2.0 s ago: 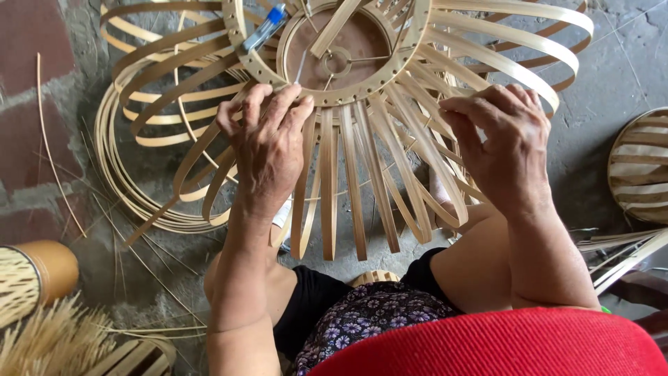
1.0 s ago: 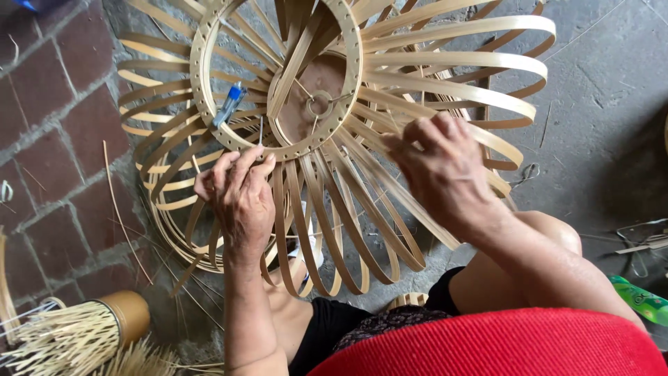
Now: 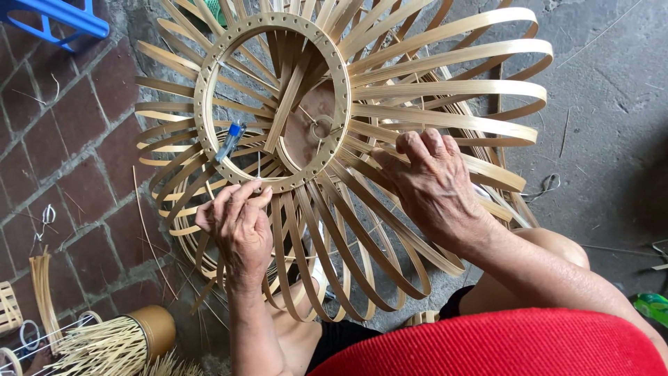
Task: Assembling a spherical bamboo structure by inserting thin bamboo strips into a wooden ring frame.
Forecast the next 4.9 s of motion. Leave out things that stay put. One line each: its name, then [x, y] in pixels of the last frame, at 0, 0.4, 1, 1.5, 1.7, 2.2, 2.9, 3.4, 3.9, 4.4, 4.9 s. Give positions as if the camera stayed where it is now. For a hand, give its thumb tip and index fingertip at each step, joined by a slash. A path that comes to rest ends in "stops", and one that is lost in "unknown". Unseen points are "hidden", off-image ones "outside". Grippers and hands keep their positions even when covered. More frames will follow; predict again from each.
spherical bamboo frame with wooden rings: [310, 131] [309, 132] [310, 132] [320, 130] [334, 122] [367, 117] [368, 119] [365, 116] [358, 117] [354, 122] [363, 118]
left hand: [259, 199]/[267, 192] [258, 200]/[265, 194] [257, 201]/[265, 195] [289, 189]/[282, 171] [320, 157]/[305, 137] [343, 133]/[334, 161] [345, 154]/[326, 175] [346, 159]/[329, 142] [356, 156]/[360, 135] [355, 159]/[368, 137] [359, 159]/[366, 139]
right hand: [389, 177]/[376, 151] [396, 163]/[383, 140] [393, 164]/[381, 139] [442, 134]/[436, 107] [467, 135]/[463, 109] [534, 118]/[537, 100] [475, 195]/[465, 166] [463, 258]/[456, 171] [463, 252]/[445, 180] [462, 254]/[442, 184] [465, 267]/[452, 180]

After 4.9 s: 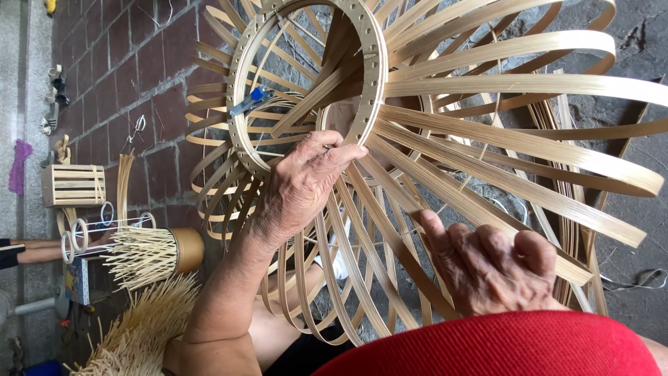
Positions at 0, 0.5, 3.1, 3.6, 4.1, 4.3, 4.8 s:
left hand: [351, 164]/[359, 148] [340, 168]/[340, 159] [352, 157]/[364, 154] [355, 154]/[357, 140] [360, 158]/[366, 143] stops
right hand: [421, 308]/[441, 219] [444, 319]/[440, 266] unknown

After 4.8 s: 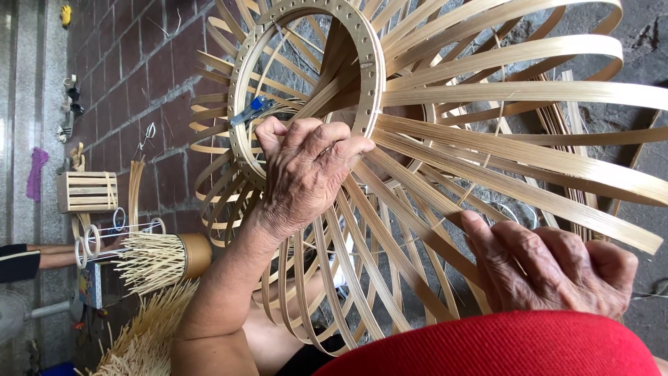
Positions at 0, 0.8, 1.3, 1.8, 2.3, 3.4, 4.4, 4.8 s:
left hand: [363, 155]/[369, 142] [358, 155]/[367, 143] [359, 156]/[367, 145] [356, 157]/[366, 146] [332, 145]/[338, 158] [322, 176]/[321, 178] [317, 185]/[322, 177] [314, 188]/[320, 178]
right hand: [484, 288]/[480, 223] [480, 290]/[474, 223] [477, 268]/[473, 218] [478, 275]/[475, 216] [536, 273]/[533, 239] [468, 324]/[486, 255] [509, 275]/[505, 242] [509, 288]/[503, 246]

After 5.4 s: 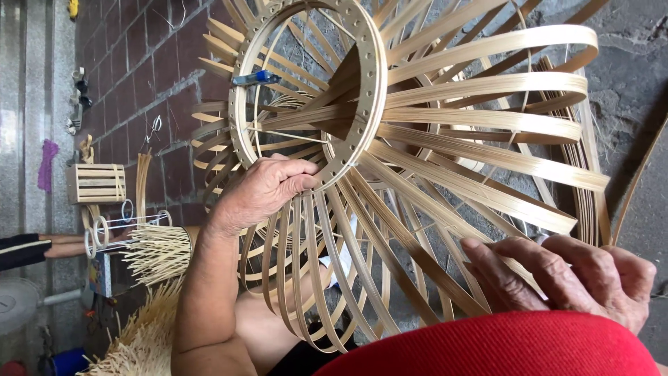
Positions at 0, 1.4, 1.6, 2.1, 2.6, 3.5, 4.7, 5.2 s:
spherical bamboo frame with wooden rings: [363, 131] [347, 123] [345, 123] [336, 123] [288, 137] stops
left hand: [313, 184]/[317, 172] [315, 169]/[314, 152] [317, 169]/[316, 156] [294, 165]/[292, 153] [201, 179]/[201, 175] [226, 172]/[226, 169] stops
right hand: [487, 279]/[482, 242] [466, 315]/[459, 261] [450, 309]/[450, 252] [509, 303]/[513, 260] [389, 295]/[380, 271] [401, 202]/[388, 193] [400, 166]/[393, 162] [404, 168]/[399, 163]

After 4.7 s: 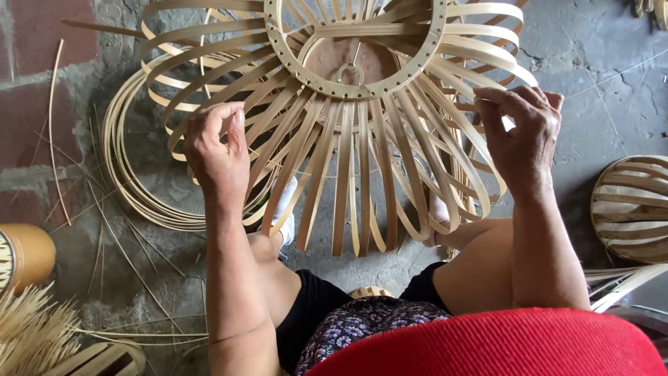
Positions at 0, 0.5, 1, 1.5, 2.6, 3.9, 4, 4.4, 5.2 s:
spherical bamboo frame with wooden rings: [350, 78] [350, 78] [350, 78] [350, 78] [340, 67] [373, 69] [375, 72] [384, 79] [400, 76]
left hand: [239, 110]/[237, 107] [242, 112]/[238, 105] [238, 113]/[235, 108] [239, 108]/[237, 102] [380, 73]/[361, 85] [361, 90]/[353, 80] [366, 89]/[361, 77] [375, 94]/[374, 87] [386, 94]/[382, 88]
right hand: [484, 102]/[479, 99] [485, 105]/[480, 101] [488, 98]/[486, 97] [498, 95]/[495, 93] [562, 90]/[564, 80] [514, 121]/[509, 116] [511, 119]/[507, 113] [505, 132]/[505, 117] [459, 175]/[472, 132]

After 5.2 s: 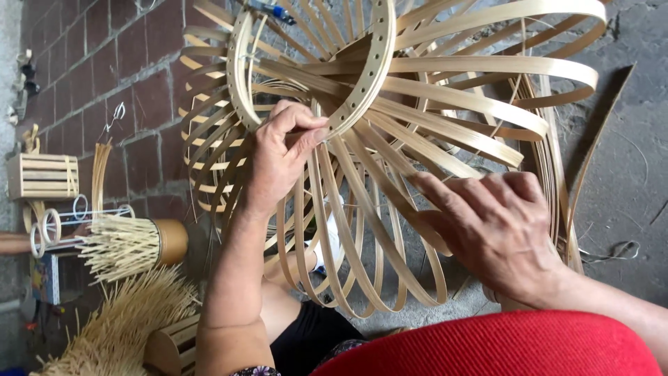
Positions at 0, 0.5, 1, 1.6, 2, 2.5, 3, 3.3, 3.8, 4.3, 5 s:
spherical bamboo frame with wooden rings: [355, 110] [357, 104] [363, 100] [360, 103] [363, 108] [352, 106] [355, 96] [357, 98] [355, 93] [361, 95] [362, 103]
left hand: [328, 134]/[322, 129] [328, 134]/[323, 127] [326, 135]/[321, 127] [364, 92]/[345, 59] [362, 90]/[334, 71] [323, 121]/[300, 143] [304, 133]/[284, 152] [291, 142]/[282, 151] [289, 141]/[280, 144] [292, 142]/[282, 144] [293, 155]/[287, 154]
right hand: [421, 216]/[422, 169] [422, 214]/[422, 167] [504, 116]/[510, 91] [528, 124]/[529, 106] [540, 132]/[538, 120] [536, 136]/[540, 125] [535, 145]/[541, 129] [536, 151]/[545, 124] [551, 135]/[559, 117] [547, 138]/[552, 117] [532, 147]/[536, 129]

